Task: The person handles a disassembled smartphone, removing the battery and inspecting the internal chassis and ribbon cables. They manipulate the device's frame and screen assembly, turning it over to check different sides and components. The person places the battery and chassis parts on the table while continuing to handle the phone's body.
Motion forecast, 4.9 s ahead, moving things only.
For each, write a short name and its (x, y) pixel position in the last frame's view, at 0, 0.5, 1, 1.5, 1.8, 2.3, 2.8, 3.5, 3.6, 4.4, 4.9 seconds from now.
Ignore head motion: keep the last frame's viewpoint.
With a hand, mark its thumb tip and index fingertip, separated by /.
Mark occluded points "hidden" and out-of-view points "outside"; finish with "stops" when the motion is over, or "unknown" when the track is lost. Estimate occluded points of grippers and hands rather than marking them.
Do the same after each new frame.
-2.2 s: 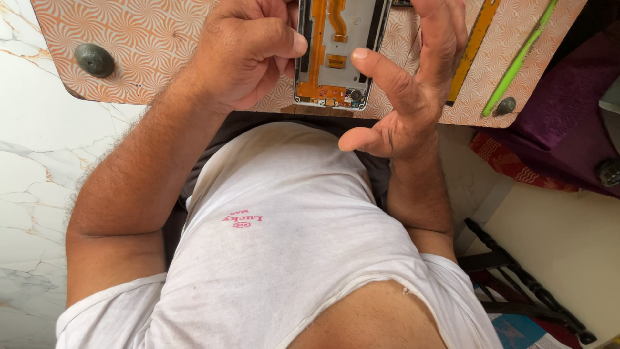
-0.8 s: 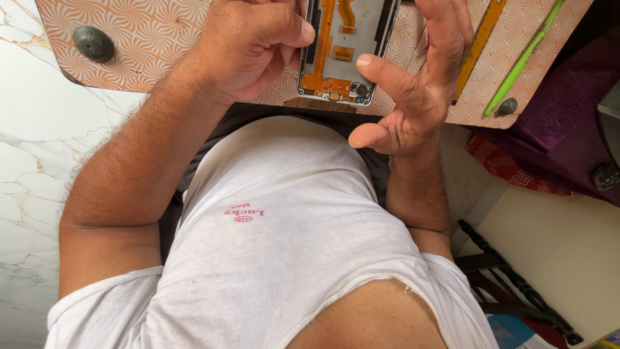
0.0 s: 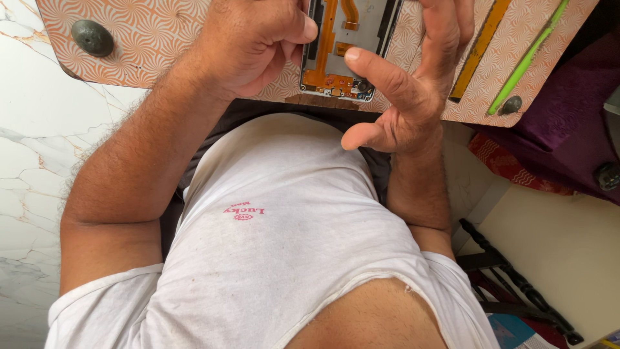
smartphone chassis with screen and orange ribbon cables: (350, 27) (356, 25) (367, 26) (366, 28) (365, 29) (360, 27) (351, 28) (361, 15) (364, 19) (361, 34) (354, 29)
left hand: (307, 26)/(298, 23) (310, 38)/(314, 29) (315, 50)/outside (316, 56)/outside (314, 58)/outside (311, 47)/(334, 26) (310, 26)/(296, 29) (321, 58)/outside (323, 59)/outside (314, 61)/(345, 21) (311, 31)/(308, 33)
right hand: (347, 151)/(347, 61) (343, 131)/(363, 16) (343, 119)/outside (346, 112)/(362, 9) (344, 112)/(361, 22) (341, 112)/(375, 4) (350, 148)/(372, 77) (331, 155)/(341, 85) (327, 154)/(335, 83) (326, 123)/(355, 14) (322, 143)/(331, 66)

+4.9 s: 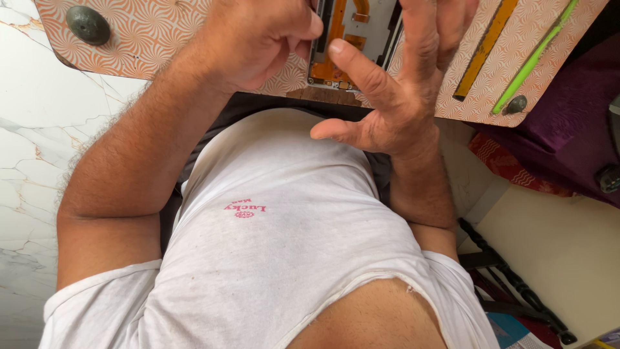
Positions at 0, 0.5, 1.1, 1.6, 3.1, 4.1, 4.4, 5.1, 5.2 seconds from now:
smartphone chassis with screen and orange ribbon cables: (358, 21) (355, 22) (353, 25) (357, 18) (381, 36) (375, 47) (374, 56) stops
left hand: (314, 22)/(310, 24) (308, 15)/(298, 15) (310, 15)/(299, 16) (310, 17)/(300, 20) (346, 31)/outside (347, 36)/(379, 19) (347, 42)/(380, 25) (356, 45)/(386, 23) (357, 51)/(391, 23)
right hand: (323, 139)/(334, 59) (321, 142)/(325, 88) (359, 131)/(377, 90) (374, 87)/(425, 48) (435, 39)/(437, 10) (437, 50)/(442, 1) (442, 41)/outside (449, 24)/outside (451, 24)/outside

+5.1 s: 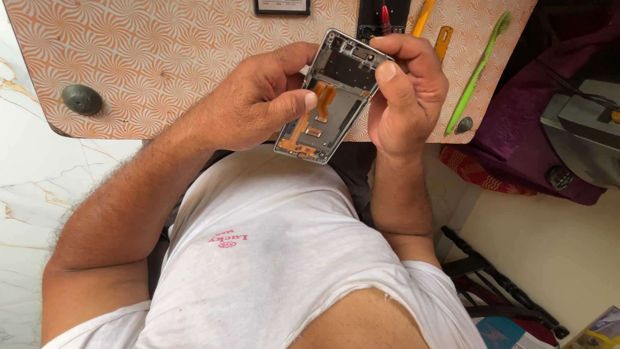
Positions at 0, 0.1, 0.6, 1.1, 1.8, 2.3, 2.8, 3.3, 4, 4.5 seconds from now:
smartphone chassis with screen and orange ribbon cables: (332, 99) (332, 99) (333, 98) (332, 101) (331, 102) (340, 66) (356, 84) (343, 69) (339, 70) (337, 69)
left hand: (312, 95)/(336, 72) (313, 100)/(340, 72) (315, 101)/(341, 76) (317, 104)/(338, 72) (317, 104)/(336, 73) (311, 107)/(328, 20) (310, 112)/(351, 44) (305, 108)/(324, 34) (311, 81)/(323, 36) (306, 76)/(321, 37)
right hand: (388, 68)/(384, 48) (389, 68)/(387, 46) (373, 72)/(393, 43) (369, 54)/(379, 49) (380, 56)/(387, 48) (308, 115)/(362, 24) (379, 124)/(371, 34) (304, 105)/(342, 56) (301, 95)/(350, 39) (299, 97)/(337, 32)

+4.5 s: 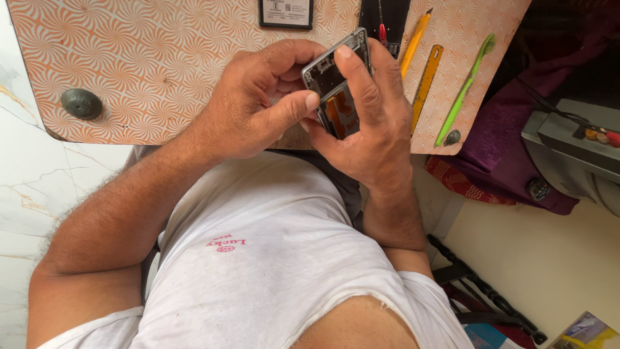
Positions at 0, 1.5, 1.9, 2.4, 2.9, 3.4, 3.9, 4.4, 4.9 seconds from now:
smartphone chassis with screen and orange ribbon cables: (341, 89) (341, 87) (341, 86) (340, 87) (339, 87) (339, 86) (380, 104) stops
left hand: (313, 94)/(327, 59) (311, 91)/(328, 60) (311, 90)/(326, 60) (309, 91)/(328, 61) (308, 91)/(326, 62) (309, 96)/(325, 58) (342, 128)/(360, 66) (345, 131)/(360, 72) (346, 132)/(360, 73)
right hand: (302, 113)/(344, 57) (299, 115)/(338, 73) (295, 116)/(341, 66) (295, 120)/(332, 68) (294, 119)/(331, 68) (299, 120)/(336, 66) (428, 121)/(369, 68) (425, 119)/(372, 74) (424, 119)/(369, 78)

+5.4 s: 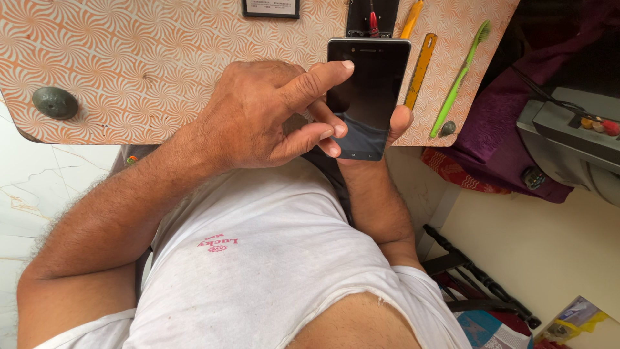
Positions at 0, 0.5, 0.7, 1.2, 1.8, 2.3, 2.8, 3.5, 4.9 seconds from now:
smartphone chassis with screen and orange ribbon cables: (364, 99) (365, 99) (366, 97) (364, 92) (366, 90) (369, 95) (340, 86) (302, 90) (283, 50)
left hand: (332, 132)/(344, 67) (332, 131)/(345, 67) (333, 131)/(342, 69) (332, 145)/(350, 85) (333, 151)/(349, 93) (333, 164)/(352, 108) (311, 160)/(326, 89) (285, 84)/(303, 60) (261, 64)/(276, 3)
right hand: (413, 115)/(357, 70) (413, 115)/(355, 68) (412, 114)/(352, 66) (412, 107)/(350, 45) (416, 106)/(355, 43) (418, 118)/(363, 39) (311, 119)/(372, 16) (284, 131)/(347, 48) (295, 126)/(296, 89)

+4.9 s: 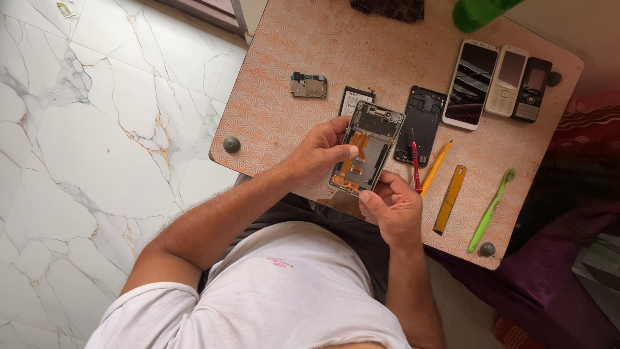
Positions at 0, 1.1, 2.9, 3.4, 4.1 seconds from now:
smartphone chassis with screen and orange ribbon cables: (366, 148) (365, 146) (365, 170) (348, 151) (355, 146)
left hand: (355, 149)/(367, 128) (354, 148)/(360, 133) (349, 147)/(351, 154) (320, 107)/(377, 133) (329, 103)/(385, 130)
right hand: (364, 193)/(368, 174) (373, 184)/(374, 171) (380, 194)/(381, 177) (330, 196)/(345, 180) (317, 213)/(362, 151)

